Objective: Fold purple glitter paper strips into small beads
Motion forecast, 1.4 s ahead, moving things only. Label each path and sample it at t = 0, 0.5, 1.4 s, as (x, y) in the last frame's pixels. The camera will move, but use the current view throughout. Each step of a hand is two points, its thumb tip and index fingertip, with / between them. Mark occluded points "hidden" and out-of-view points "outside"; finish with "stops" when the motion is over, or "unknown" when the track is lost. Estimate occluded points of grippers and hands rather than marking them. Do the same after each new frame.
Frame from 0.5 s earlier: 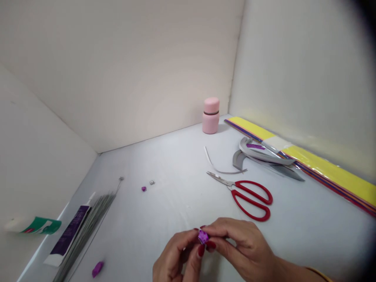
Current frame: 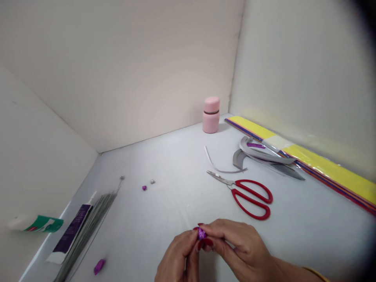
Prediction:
purple glitter paper bead: (201, 233) (197, 223) (199, 228)
right hand: (209, 238)/(197, 235) (207, 227)/(196, 227) (206, 231)/(198, 230)

